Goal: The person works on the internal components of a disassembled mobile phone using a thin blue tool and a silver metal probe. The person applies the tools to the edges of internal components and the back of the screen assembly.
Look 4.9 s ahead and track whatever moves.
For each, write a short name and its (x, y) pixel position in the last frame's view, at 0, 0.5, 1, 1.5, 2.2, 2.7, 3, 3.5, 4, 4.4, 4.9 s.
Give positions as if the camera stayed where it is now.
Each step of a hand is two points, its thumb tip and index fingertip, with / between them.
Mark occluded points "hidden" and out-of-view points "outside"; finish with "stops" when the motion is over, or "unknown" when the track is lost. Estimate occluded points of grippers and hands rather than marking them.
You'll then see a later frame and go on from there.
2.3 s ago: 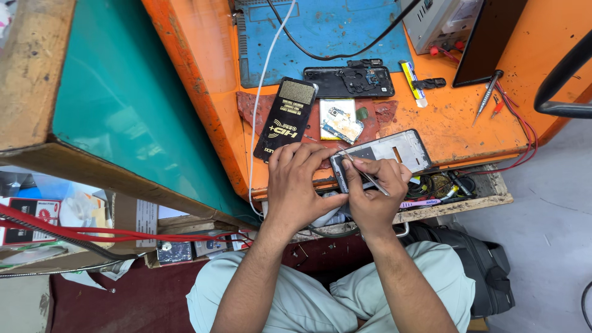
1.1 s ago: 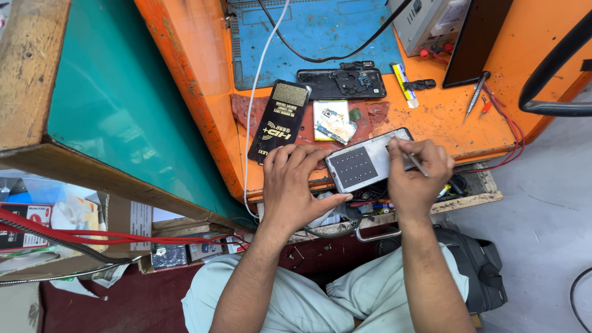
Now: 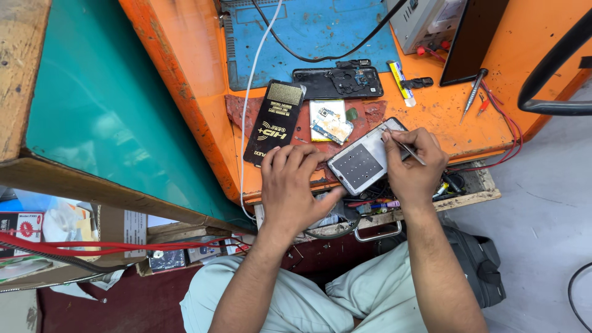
silver metal tweezers: (406, 148) (402, 154) (400, 157) (396, 160) (411, 152) (400, 159) (424, 144) (461, 171) (444, 176) (434, 178) (431, 183)
left hand: (343, 192)/(326, 155) (367, 189)/(339, 143) (364, 190)/(338, 147) (363, 190)/(337, 145) (362, 192)/(337, 144) (362, 192)/(339, 144) (361, 192)/(337, 147) (362, 192)/(338, 148) (361, 192)/(347, 143) (359, 192)/(346, 144) (360, 192)/(341, 143)
right hand: (387, 135)/(396, 142) (387, 144)/(396, 148) (381, 147)/(390, 150) (379, 147)/(387, 152) (389, 139)/(400, 147) (381, 142)/(390, 150) (407, 131)/(420, 140) (440, 151)/(451, 156) (427, 161)/(434, 157) (422, 164)/(425, 160) (425, 168)/(430, 172)

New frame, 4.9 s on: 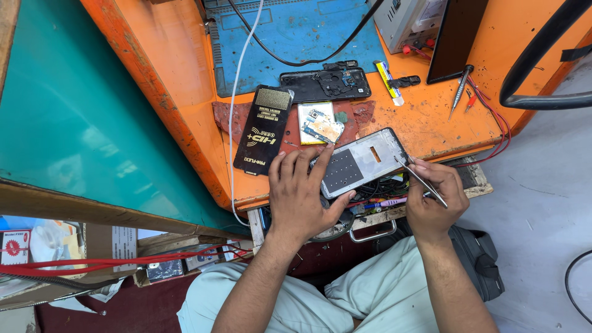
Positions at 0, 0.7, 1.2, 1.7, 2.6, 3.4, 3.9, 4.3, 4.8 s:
silver metal tweezers: (422, 181) (439, 185) (424, 189) (423, 189) (432, 192) (421, 162) (418, 147) (411, 156) (417, 146)
right hand: (415, 167)/(420, 170) (425, 165)/(421, 166) (409, 169)/(413, 167) (407, 172)/(419, 182) (413, 175)/(420, 179) (401, 147)/(409, 150) (392, 138)/(401, 139) (388, 141)/(396, 147) (389, 139)/(400, 142)

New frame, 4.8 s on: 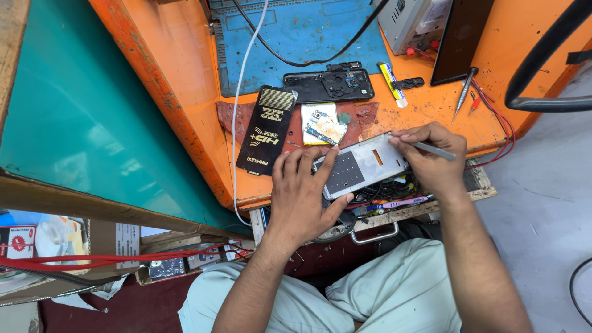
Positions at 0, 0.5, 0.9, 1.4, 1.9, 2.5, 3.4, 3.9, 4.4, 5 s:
silver metal tweezers: (422, 146) (425, 124) (418, 125) (418, 118) (422, 105) (422, 135) (404, 148) (419, 128) (408, 142) (425, 141)
right hand: (393, 139)/(404, 141) (399, 130)/(407, 130) (392, 136)/(403, 133) (394, 130)/(403, 128) (397, 123)/(410, 119) (410, 138)/(386, 109) (392, 132)/(387, 130) (396, 115)/(392, 108) (388, 135)/(384, 126) (408, 118)/(408, 113)

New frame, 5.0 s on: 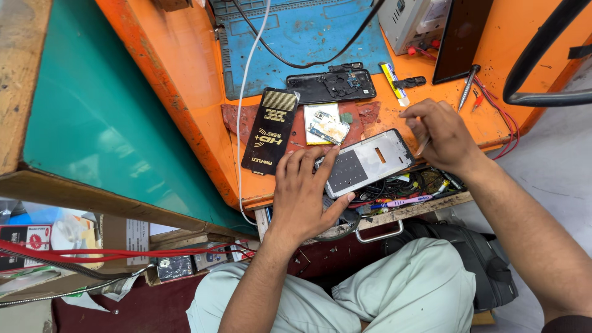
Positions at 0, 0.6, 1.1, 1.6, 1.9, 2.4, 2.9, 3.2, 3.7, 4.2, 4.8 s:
silver metal tweezers: (424, 142) (416, 131) (399, 144) (395, 147) (411, 140) (468, 137) (397, 161) (385, 156) (357, 170) (352, 183) (353, 182)
left hand: (351, 195)/(334, 147) (351, 196)/(334, 147) (352, 195)/(334, 146) (352, 195)/(335, 147) (352, 196)/(334, 147) (350, 197)/(333, 149) (351, 200)/(314, 141) (348, 201)/(308, 140) stops
right hand: (407, 120)/(407, 115) (394, 134)/(395, 126) (395, 128)/(400, 130) (399, 129)/(399, 130) (407, 124)/(409, 127) (455, 110)/(437, 124) (373, 164)/(374, 146) (359, 158)/(360, 147) (339, 170)/(339, 158) (339, 181)/(340, 177) (340, 182)/(341, 179)

